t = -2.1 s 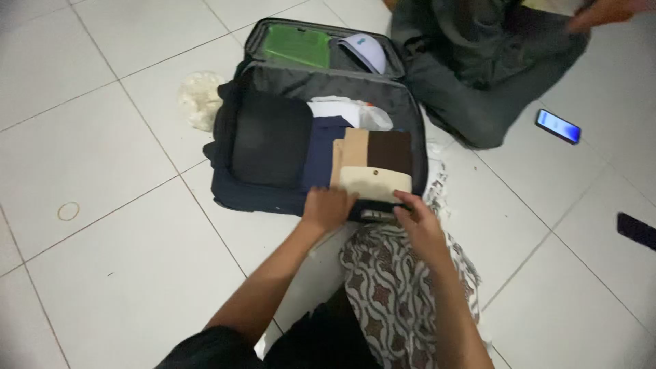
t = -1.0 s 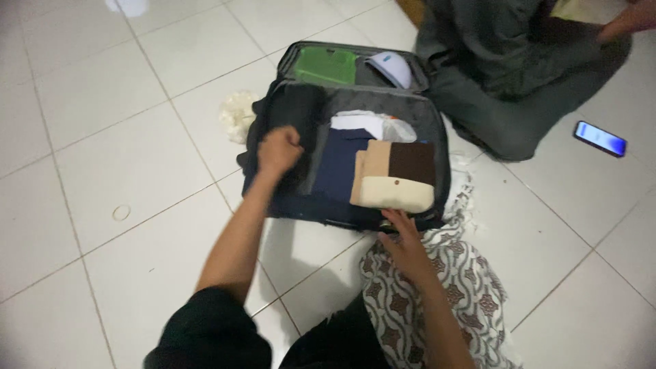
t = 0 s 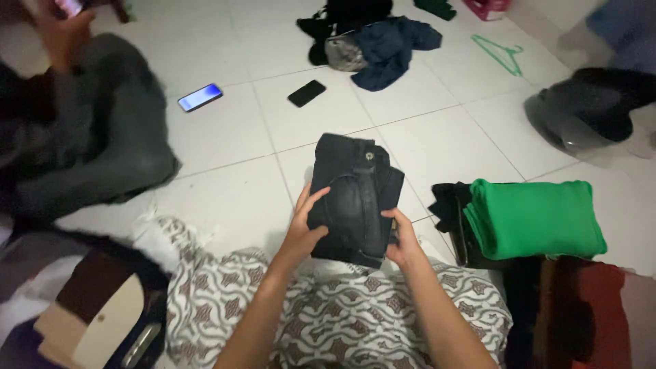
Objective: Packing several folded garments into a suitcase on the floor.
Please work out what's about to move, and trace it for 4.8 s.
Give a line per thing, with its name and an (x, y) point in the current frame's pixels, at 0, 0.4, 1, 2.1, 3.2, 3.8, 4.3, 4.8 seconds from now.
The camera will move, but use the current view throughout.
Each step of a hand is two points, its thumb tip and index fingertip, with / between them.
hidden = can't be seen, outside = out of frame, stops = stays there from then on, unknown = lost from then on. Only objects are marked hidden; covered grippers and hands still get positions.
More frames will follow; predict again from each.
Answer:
black jeans: (354, 200) (381, 182) (387, 174) (352, 169) (342, 176) (357, 181) stops
left hand: (325, 230)/(329, 188) (377, 222)/(372, 196) (373, 187)/(374, 182) (352, 186)/(349, 168) (292, 184)/(270, 178) (291, 185)/(289, 158) (284, 181)/(257, 182) (277, 190)/(261, 172)
right hand: (384, 212)/(372, 212) (397, 203)/(401, 209) (395, 183)/(400, 177) (367, 185)/(359, 166) (408, 173)/(401, 168) (400, 199)/(418, 183) (393, 207)/(404, 182) (393, 210)/(403, 185)

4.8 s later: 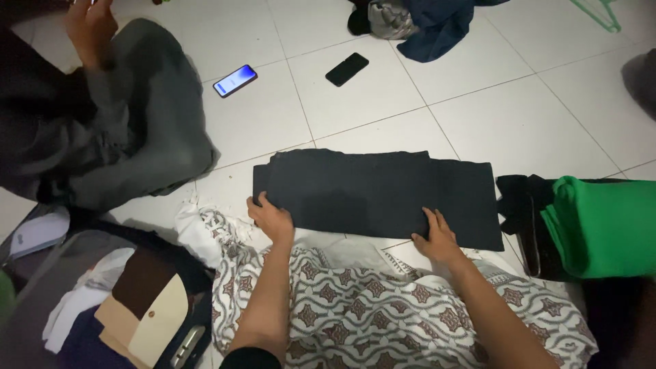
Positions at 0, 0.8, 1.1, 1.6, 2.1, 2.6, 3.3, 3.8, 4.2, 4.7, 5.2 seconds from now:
black jeans: (374, 197) (373, 196) (364, 193) (365, 199) (359, 212) (359, 212) (370, 205) (361, 210) (390, 215) (389, 212) (360, 200)
stack of folded green and black clothes: (597, 228) (597, 228) (597, 228) (597, 228) (624, 239) outside outside stops
left hand: (278, 213)/(260, 193) (297, 195)/(283, 192) (408, 211)/(403, 198) (366, 215)/(360, 200) (567, 249)/(532, 227) (628, 219)/(614, 207) (349, 205)/(344, 195) (307, 230)/(288, 204) (297, 224)/(275, 202) (305, 221)/(293, 195) (381, 251)/(375, 202)
right hand: (413, 237)/(426, 207) (410, 236)/(423, 207) (415, 207)/(416, 191) (490, 219)/(499, 208) (617, 270)/(585, 261) outside (504, 204)/(515, 208) (485, 220)/(489, 219) (574, 241)/(623, 230) (538, 243)/(567, 252) (462, 209)/(456, 207)

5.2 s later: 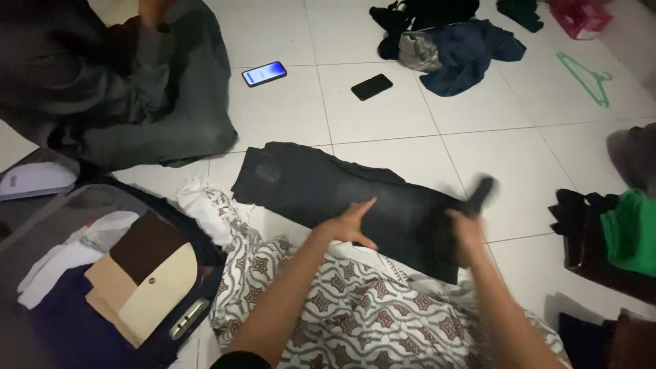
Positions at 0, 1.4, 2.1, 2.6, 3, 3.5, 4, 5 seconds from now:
black jeans: (354, 200) (343, 194) (306, 181) (324, 184) (397, 197) (407, 208) (364, 210) (392, 221)
left hand: (375, 245)/(373, 199) (275, 170)/(269, 174) (245, 175)/(255, 181) (252, 169)/(248, 189) (328, 141)/(324, 141) (414, 200)/(410, 181) (320, 194)/(296, 177) (384, 175)/(380, 158)
right hand: (455, 213)/(448, 213) (453, 230)/(455, 230) (357, 191)/(379, 187) (436, 174)/(438, 172) (570, 233)/(601, 227) (603, 267)/(564, 252) (550, 255)/(552, 253) (544, 243)/(571, 234)

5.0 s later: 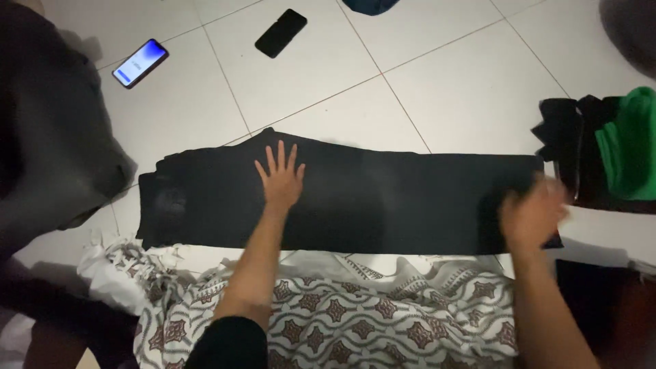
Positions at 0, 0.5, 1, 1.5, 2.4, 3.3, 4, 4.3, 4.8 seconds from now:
black jeans: (343, 200) (342, 201) (289, 217) (264, 217) (284, 205) (294, 202) (298, 218) (303, 223) (293, 228)
left hand: (305, 168)/(294, 147) (286, 193)/(271, 170) (187, 212)/(164, 194) (208, 191)/(208, 180) (206, 174)/(202, 176) (255, 196)/(244, 191) (255, 212)/(264, 181) (273, 219)/(266, 192) (320, 213)/(300, 189)
right hand: (507, 197)/(537, 180) (465, 218)/(459, 193) (358, 179)/(376, 161) (237, 161)/(232, 152) (322, 186)/(326, 164) (448, 157)/(470, 151) (475, 180)/(495, 168) (493, 184)/(516, 181) (441, 172)/(454, 151)

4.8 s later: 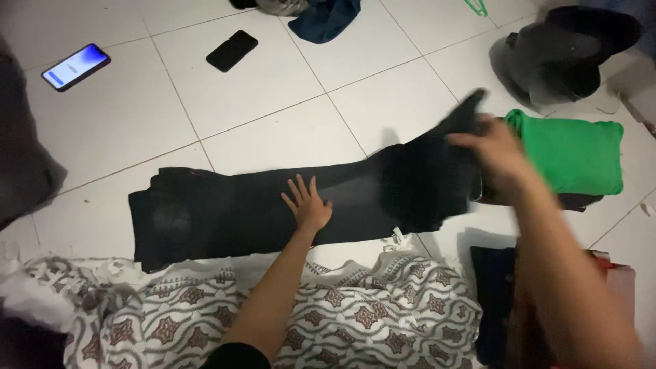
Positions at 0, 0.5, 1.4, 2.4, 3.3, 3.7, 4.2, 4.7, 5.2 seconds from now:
black jeans: (308, 205) (260, 216) (240, 209) (272, 184) (273, 178) (268, 195) (267, 200) (284, 201) (282, 196)
left hand: (327, 198)/(308, 175) (246, 201)/(246, 191) (136, 191)/(126, 191) (250, 107)/(228, 94) (259, 226)/(232, 221) (234, 264)/(227, 223) (246, 266)/(242, 221) (251, 232)/(250, 237) (249, 217)/(239, 216)
right hand: (452, 140)/(459, 127) (284, 159)/(287, 162) (315, 166)/(321, 172) (319, 211)/(336, 225) (313, 224)/(332, 195) (334, 226)/(318, 212) (306, 243)/(305, 221) (315, 225)/(327, 219) (316, 201)/(331, 207)

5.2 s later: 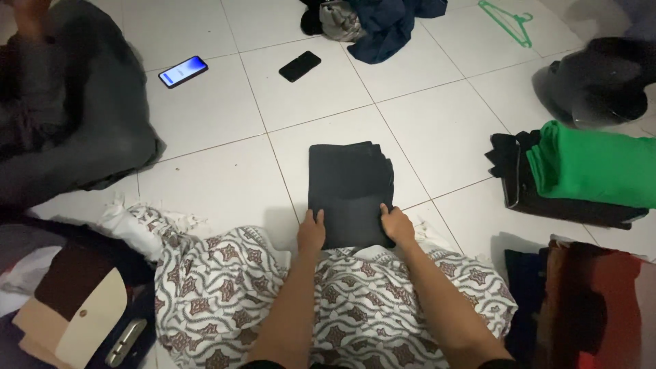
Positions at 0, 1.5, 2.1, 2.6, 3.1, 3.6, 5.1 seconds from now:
black jeans: (351, 197) (340, 205) (343, 196) (349, 201) (352, 215) (343, 222) (440, 266)
left hand: (322, 211)/(309, 211) (315, 217)/(317, 216) (293, 188)/(303, 196) (319, 187)/(309, 183) (322, 190)/(316, 207) (318, 200)/(307, 215) (409, 263)/(398, 236)
right hand: (382, 204)/(392, 213) (384, 257)/(371, 213) (380, 193)/(383, 190) (387, 193)/(396, 194) (383, 204)/(389, 207) (341, 209)/(360, 190) (454, 305)/(464, 272)

